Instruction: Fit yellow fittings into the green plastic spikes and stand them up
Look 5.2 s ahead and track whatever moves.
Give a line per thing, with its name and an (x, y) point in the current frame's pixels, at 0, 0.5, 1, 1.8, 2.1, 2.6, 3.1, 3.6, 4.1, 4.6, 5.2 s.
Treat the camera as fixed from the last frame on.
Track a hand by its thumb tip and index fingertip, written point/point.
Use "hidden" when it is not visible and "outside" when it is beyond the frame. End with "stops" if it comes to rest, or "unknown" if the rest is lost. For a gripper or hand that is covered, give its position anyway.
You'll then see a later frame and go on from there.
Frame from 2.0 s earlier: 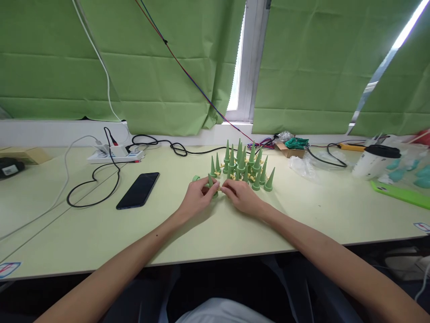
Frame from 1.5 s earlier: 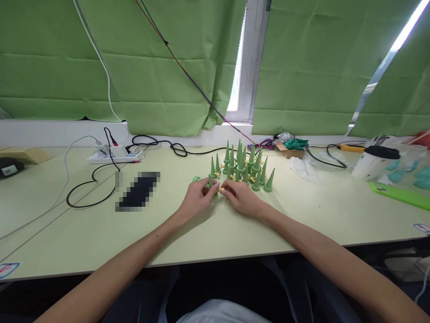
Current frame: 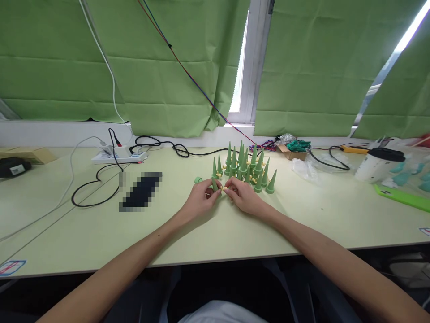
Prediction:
green plastic spike: (214, 186) (216, 189) (214, 186) (216, 190) (217, 189) (217, 191) (210, 182) (215, 176) (222, 178) stops
green plastic spike: (198, 180) (198, 180) (198, 180) (198, 180) (198, 180) (198, 180) (198, 180) (198, 180) (198, 180) (203, 183) (207, 185)
small yellow fitting: (224, 188) (224, 191) (223, 188) (224, 192) (225, 191) (225, 191) (219, 182) (221, 176) hidden hidden hidden
left hand: (223, 190)/(222, 191) (225, 193)/(223, 193) (225, 189)/(221, 192) (224, 192)/(222, 194) (224, 192)/(224, 193) (222, 193)/(224, 195) (218, 186)/(217, 185) (219, 176)/(218, 177) (226, 176)/(223, 175) (218, 175)/(216, 168) (208, 188)/(211, 185)
right hand: (226, 189)/(227, 191) (227, 188)/(233, 198) (226, 189)/(226, 191) (227, 189)/(235, 197) (227, 187)/(234, 197) (227, 186)/(235, 198) (223, 190)/(230, 201) (218, 206)/(226, 214) stops

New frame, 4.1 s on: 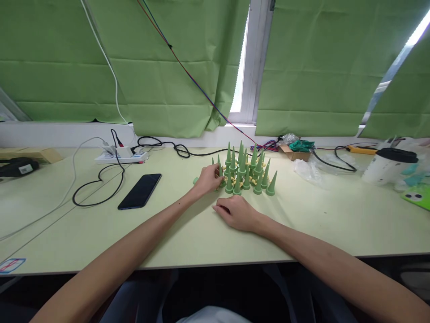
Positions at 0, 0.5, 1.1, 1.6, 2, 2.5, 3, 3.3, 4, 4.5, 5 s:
green plastic spike: (196, 181) (200, 184) (205, 186) (202, 187) (197, 182) (198, 181) (203, 183) (205, 184) (202, 181) (204, 181) (209, 184)
left hand: (225, 177)/(222, 176) (218, 176)/(215, 168) (207, 189)/(210, 186) (202, 188)/(204, 191) (203, 180)/(199, 183) (205, 182)/(201, 186) (212, 188)/(214, 185) (215, 190)/(216, 191) (212, 190)/(213, 192) (212, 190)/(213, 193) (215, 193)/(216, 197)
right hand: (216, 207)/(225, 217) (216, 208)/(225, 217) (217, 207)/(226, 215) (217, 207)/(226, 215) (217, 207)/(226, 215) (217, 207)/(227, 215) (217, 208)/(226, 216) (224, 197)/(231, 208) (220, 219)/(228, 224) (237, 195)/(243, 202) (237, 197)/(239, 195)

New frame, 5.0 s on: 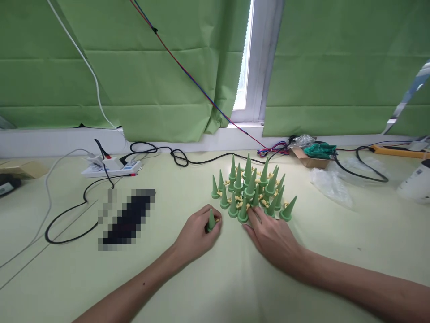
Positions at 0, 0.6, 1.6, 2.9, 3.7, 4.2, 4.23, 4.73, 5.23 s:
green plastic spike: (212, 220) (218, 225) (222, 231) (223, 235) stops
green plastic spike: (233, 207) (233, 207) (223, 204) stops
green plastic spike: (243, 213) (239, 212) (231, 210) stops
left hand: (220, 221)/(221, 225) (226, 226)/(228, 230) (228, 233)/(237, 227) (229, 234)/(235, 235) stops
right hand: (247, 225)/(249, 220) (246, 225)/(243, 217) (255, 219)/(250, 208) (245, 216)/(252, 199) (241, 212)/(242, 207) (252, 203)/(244, 189) (252, 203)/(244, 189) (248, 204)/(245, 198) (250, 203)/(245, 197)

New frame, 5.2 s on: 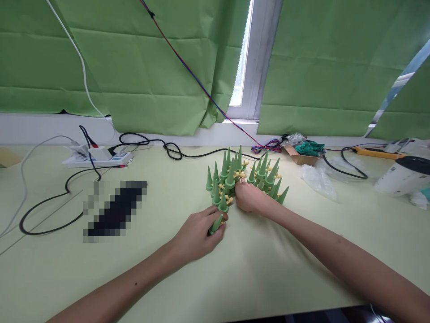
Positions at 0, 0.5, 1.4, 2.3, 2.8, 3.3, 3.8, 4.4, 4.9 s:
green plastic spike: (216, 224) (216, 224) (216, 225) (211, 217) (204, 209) (209, 213) (211, 211) (214, 216) (215, 220)
small yellow fitting: hidden hidden hidden (237, 215) (230, 222) (230, 207) (228, 211) (226, 213) (225, 215)
left hand: (222, 224)/(227, 223) (223, 224)/(227, 223) (222, 224)/(227, 224) (223, 220)/(221, 222) (217, 216)/(213, 215) (213, 212)/(211, 215) (215, 210)/(214, 207) (218, 213)/(217, 212) (220, 216)/(218, 213)
right hand: (242, 195)/(238, 190) (243, 195)/(237, 189) (243, 196)/(238, 191) (243, 219)/(239, 222) (233, 220)/(226, 225) (232, 213)/(233, 215) stops

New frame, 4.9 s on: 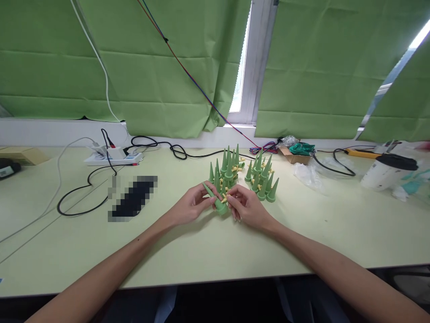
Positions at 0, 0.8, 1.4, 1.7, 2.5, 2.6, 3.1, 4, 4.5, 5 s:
green plastic spike: (216, 201) (218, 201) (219, 198) (219, 201) (221, 201) (220, 201) (219, 200) (225, 198) (226, 203) (226, 205)
small yellow fitting: (224, 199) (227, 199) (227, 198) (227, 201) (227, 203) (227, 203) (225, 201) (230, 195) stops
left hand: (219, 197)/(219, 197) (220, 200)/(221, 198) (223, 205)/(225, 205) (223, 206)/(225, 206) (224, 207)/(225, 209) (224, 207)/(225, 210) (225, 203)/(226, 203) (220, 201)/(224, 193) (223, 192)/(216, 211) (229, 202)/(218, 207)
right hand: (227, 196)/(229, 200) (229, 196)/(240, 207) (230, 193)/(239, 205) (229, 194)/(241, 206) (229, 197)/(239, 208) (229, 196)/(238, 209) (228, 198)/(235, 208) (232, 192)/(238, 205) (233, 192)/(236, 204) (233, 193)/(239, 206)

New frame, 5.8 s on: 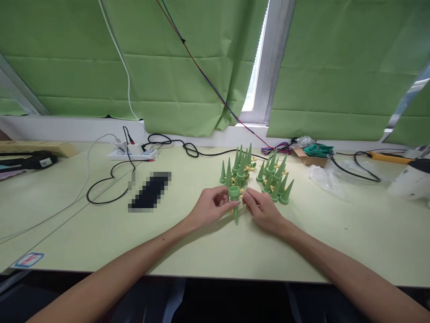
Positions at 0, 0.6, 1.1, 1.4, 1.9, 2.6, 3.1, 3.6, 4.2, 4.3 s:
left hand: (239, 202)/(225, 206) (238, 204)/(233, 203) (235, 195)/(230, 202) (233, 188)/(233, 211) (238, 197)/(231, 209) (238, 202)/(240, 196) (236, 191)/(231, 211) (239, 198)/(230, 209) (240, 204)/(228, 206) (239, 202)/(229, 202)

